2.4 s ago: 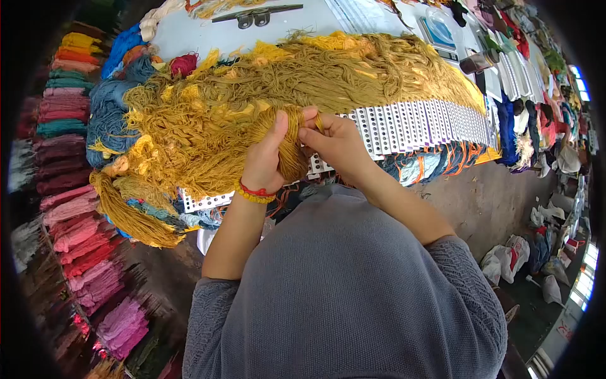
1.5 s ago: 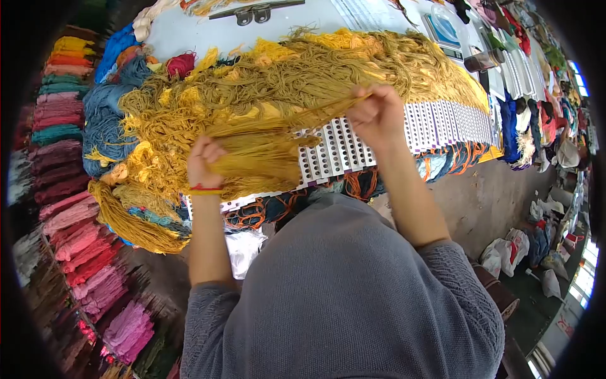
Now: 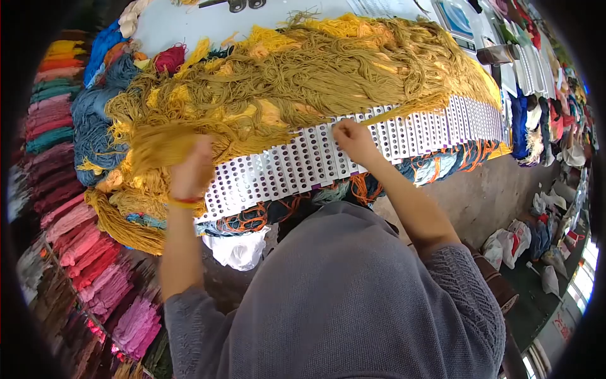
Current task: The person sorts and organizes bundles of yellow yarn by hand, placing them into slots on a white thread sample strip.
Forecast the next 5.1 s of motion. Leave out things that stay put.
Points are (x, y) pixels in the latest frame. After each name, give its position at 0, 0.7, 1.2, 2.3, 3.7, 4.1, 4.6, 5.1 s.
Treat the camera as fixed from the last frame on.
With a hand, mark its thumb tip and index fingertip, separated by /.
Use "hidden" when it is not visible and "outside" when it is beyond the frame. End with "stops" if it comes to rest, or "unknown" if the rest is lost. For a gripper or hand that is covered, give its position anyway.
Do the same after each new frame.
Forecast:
large mustard yellow yarn bundle: (170, 145) (259, 134) (262, 135) (265, 137) (322, 175) (302, 189) (267, 185) (260, 209)
thin bunch of yellow strands: (398, 111) (375, 115) (371, 118) (349, 123) hidden hidden hidden hidden
thin bunch of yellow strands: hidden hidden hidden hidden hidden (323, 154) (303, 169) (301, 179)
left hand: (201, 141)/(205, 138) (308, 135)/(312, 134) (303, 138)/(302, 141) (289, 139)/(297, 138) (312, 134)/(354, 138) (287, 143)/(338, 139) (266, 162)/(291, 156) (242, 179)/(301, 165)
right hand: (335, 132)/(336, 133) (315, 139)/(319, 131) (313, 134)/(320, 125) (308, 145)/(314, 130) (354, 157)/(347, 155) (320, 173)/(320, 170) (339, 173)/(317, 185) (280, 200)/(276, 190)

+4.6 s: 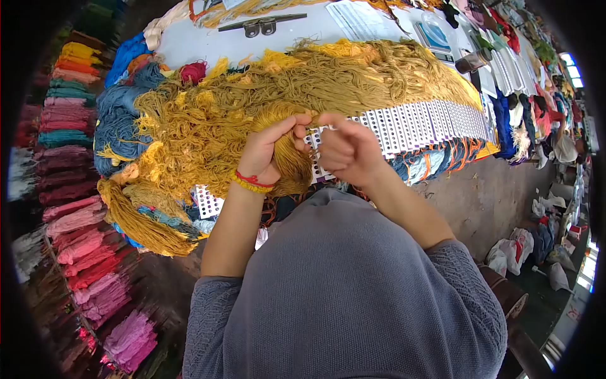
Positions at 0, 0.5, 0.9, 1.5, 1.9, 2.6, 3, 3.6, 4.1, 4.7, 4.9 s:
large mustard yellow yarn bundle: (287, 140) (283, 149) (281, 148) (275, 127) (289, 143) (266, 156) (272, 146) (281, 150) (284, 155) (286, 157) (281, 161)
thin bunch of yellow strands: (315, 120) (313, 130) (321, 127) (326, 125) hidden hidden hidden (305, 134) (343, 139) (330, 125) (324, 116)
left hand: (288, 120)/(305, 119) (275, 118)/(313, 119) (270, 115)/(311, 116) (301, 129)/(307, 118) (258, 119)/(269, 128) (274, 147)/(286, 156) (290, 147)/(300, 150) (286, 127)/(308, 126) (280, 126)/(311, 126) (289, 134)/(312, 143) (277, 139)/(311, 150)
right hand: (340, 117)/(326, 123) (297, 146)/(294, 141) (304, 139)/(299, 137) (307, 136)/(306, 135) (336, 123)/(342, 139) (294, 145)/(299, 157) (297, 153)/(304, 159) (306, 149)/(301, 153) (346, 128)/(319, 132) (315, 135)/(311, 136) (354, 103)/(342, 97)

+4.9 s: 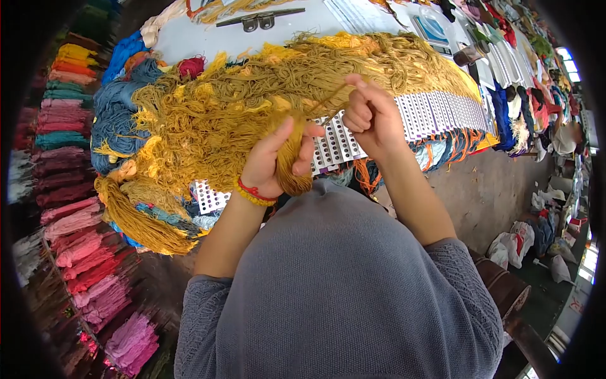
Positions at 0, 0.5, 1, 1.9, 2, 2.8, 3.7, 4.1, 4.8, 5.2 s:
large mustard yellow yarn bundle: (288, 142) (290, 142) (289, 140) (277, 136) (277, 136) (295, 134) (276, 121) (277, 121) (253, 131) (297, 116)
thin bunch of yellow strands: (331, 97) (322, 121) (325, 121) (337, 110) (332, 115) (335, 122) (332, 118) (334, 117) (334, 104) (330, 109)
left hand: (284, 120)/(319, 131) (284, 111)/(316, 109) (281, 110)/(315, 109) (260, 105)/(295, 96) (260, 105)/(300, 95) (289, 110)/(325, 104) (292, 117)/(304, 108) (297, 123)/(310, 119) (263, 123)/(272, 128) (322, 115)/(331, 115)
right hand: (361, 84)/(349, 78) (305, 134)/(303, 133) (312, 133)/(306, 129) (330, 116)/(313, 121) (318, 123)/(308, 127) (313, 132)/(311, 132) (319, 129)/(315, 127) (329, 130)/(334, 124) (354, 96)/(355, 97) (336, 113)/(331, 120)

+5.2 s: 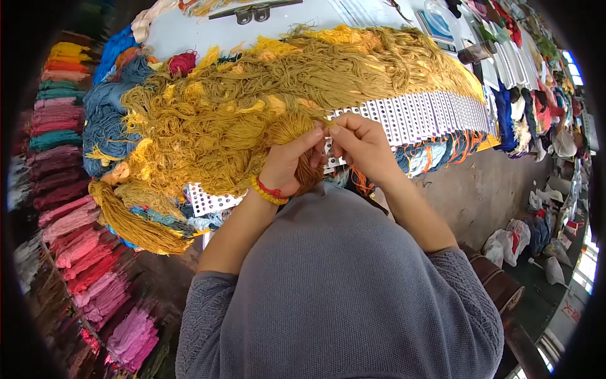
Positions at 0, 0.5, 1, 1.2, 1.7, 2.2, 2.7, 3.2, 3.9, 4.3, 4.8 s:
large mustard yellow yarn bundle: (289, 131) (280, 135) (275, 137) (275, 139) (274, 141) (271, 142) (269, 142) (268, 144) (268, 137) stops
thin bunch of yellow strands: (325, 123) (314, 130) stops
left hand: (316, 130)/(326, 129) (307, 133)/(315, 128) (310, 141)/(311, 119) (310, 141)/(310, 121) (306, 146)/(304, 131) (307, 144)/(300, 121) (303, 145)/(300, 130) (306, 143)/(304, 134) (287, 138)/(289, 147) (293, 138)/(281, 160) (295, 141)/(289, 159)
right hand: (331, 128)/(326, 135) (322, 139)/(317, 139) (323, 146)/(321, 148) (323, 147)/(319, 151) (325, 142)/(322, 147) (316, 145)/(316, 146) (318, 141)/(316, 143) (312, 147)/(310, 148) (325, 137)/(321, 141) (319, 141)/(315, 139) (314, 146)/(311, 137)

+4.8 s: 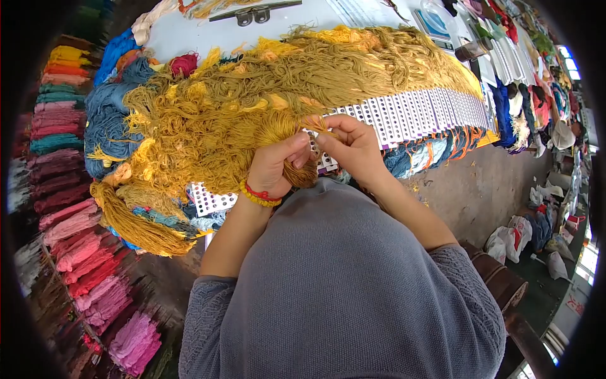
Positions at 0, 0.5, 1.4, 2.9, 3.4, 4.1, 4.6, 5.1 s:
large mustard yellow yarn bundle: (276, 129) (237, 154) (212, 116) (274, 128) (288, 120) (220, 143) (297, 115) (304, 135)
thin bunch of yellow strands: (317, 125) (351, 98) (416, 80) (384, 99) (374, 100) (289, 122) hidden hidden
left hand: (302, 133)/(296, 151) (193, 137)/(191, 145) (253, 98)/(261, 105) (315, 126)/(313, 128) (323, 116)/(329, 117) (191, 128)/(193, 134) (315, 100)/(332, 106) (301, 103)/(336, 105)
right hand: (320, 138)/(317, 129) (410, 72)/(409, 78) (368, 95)/(366, 98) (331, 121)/(333, 114) (334, 119)/(337, 118) (324, 127)/(328, 113) (327, 114)/(324, 118) (322, 131)/(319, 128)

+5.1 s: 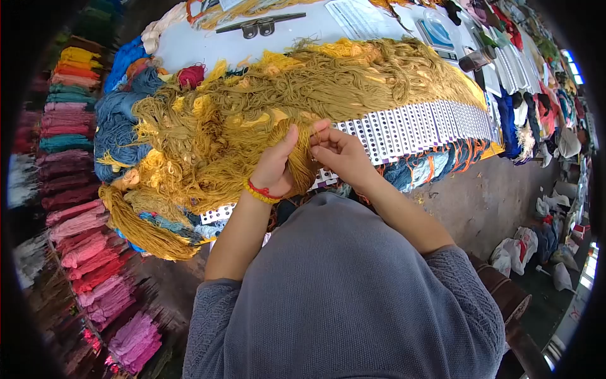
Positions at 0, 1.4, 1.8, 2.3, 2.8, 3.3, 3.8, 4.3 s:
large mustard yellow yarn bundle: (296, 153) (298, 165) (297, 164) (281, 149) (284, 151) (285, 152) (281, 145) (283, 143)
thin bunch of yellow strands: hidden (318, 154) (316, 155) (306, 149) (323, 142) (327, 143) stops
left hand: (293, 122)/(328, 123) (299, 136)/(330, 139) (295, 135)/(329, 138) (287, 135)/(310, 136) (288, 133)/(315, 134) (288, 132)/(317, 134) (298, 141)/(313, 135) (300, 151)/(309, 135)
right hand: (315, 148)/(313, 145) (314, 168)/(315, 166) (316, 166)/(316, 164) (313, 162)/(317, 162) (307, 154)/(304, 149) (313, 151)/(310, 154) (309, 159)/(311, 160) (320, 157)/(321, 161)

